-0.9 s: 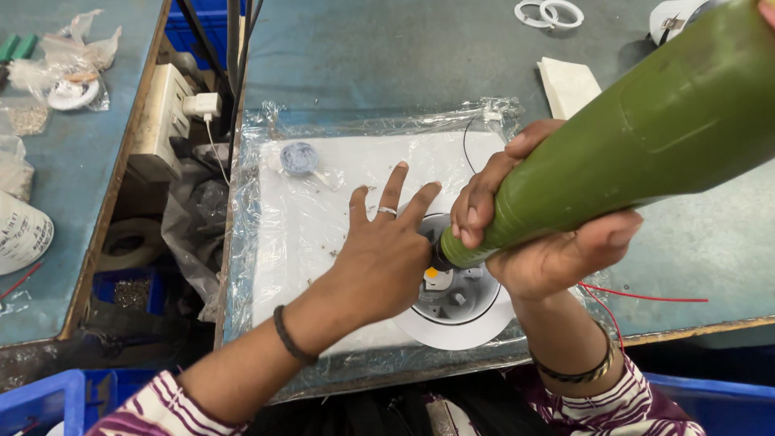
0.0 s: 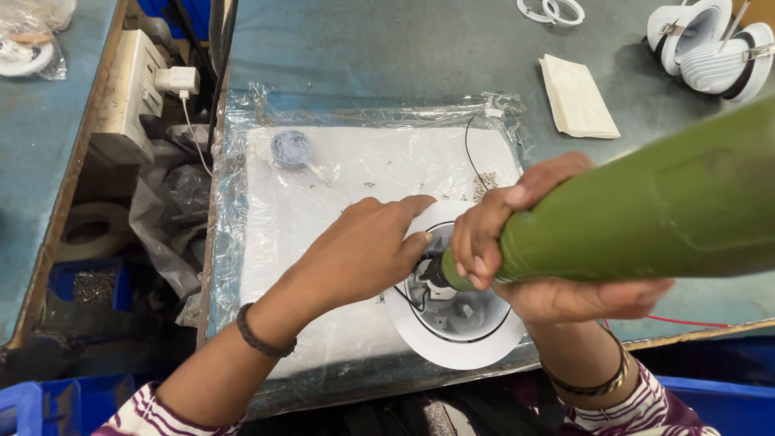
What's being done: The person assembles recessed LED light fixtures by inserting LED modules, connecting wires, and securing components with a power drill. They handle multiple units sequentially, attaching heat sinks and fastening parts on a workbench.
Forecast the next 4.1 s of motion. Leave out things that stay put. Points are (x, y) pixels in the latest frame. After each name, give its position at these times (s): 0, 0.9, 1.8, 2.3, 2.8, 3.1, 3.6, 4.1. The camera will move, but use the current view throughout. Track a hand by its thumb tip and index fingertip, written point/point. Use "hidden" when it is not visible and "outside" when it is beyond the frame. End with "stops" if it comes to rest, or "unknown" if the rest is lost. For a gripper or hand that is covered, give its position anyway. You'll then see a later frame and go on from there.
green electric screwdriver: (630, 218) (595, 1) stops
round white LED fixture with red and black wires: (458, 288) (445, 297) (422, 292) (417, 291) (417, 292) (402, 291) (378, 276) (341, 282)
left hand: (418, 242)/(421, 206) (450, 250)/(448, 199) (387, 268)/(395, 219) (380, 275)/(385, 231) (377, 290)/(388, 251) (357, 296)/(364, 250) (329, 305)/(325, 246) (289, 296)/(291, 243)
right hand: (682, 297)/(525, 203) (413, 347)/(441, 238) outside/(500, 383) (558, 204)/(567, 204) (563, 190)/(559, 191) (525, 279)/(524, 264) (456, 332)/(454, 319) (446, 325)/(446, 315)

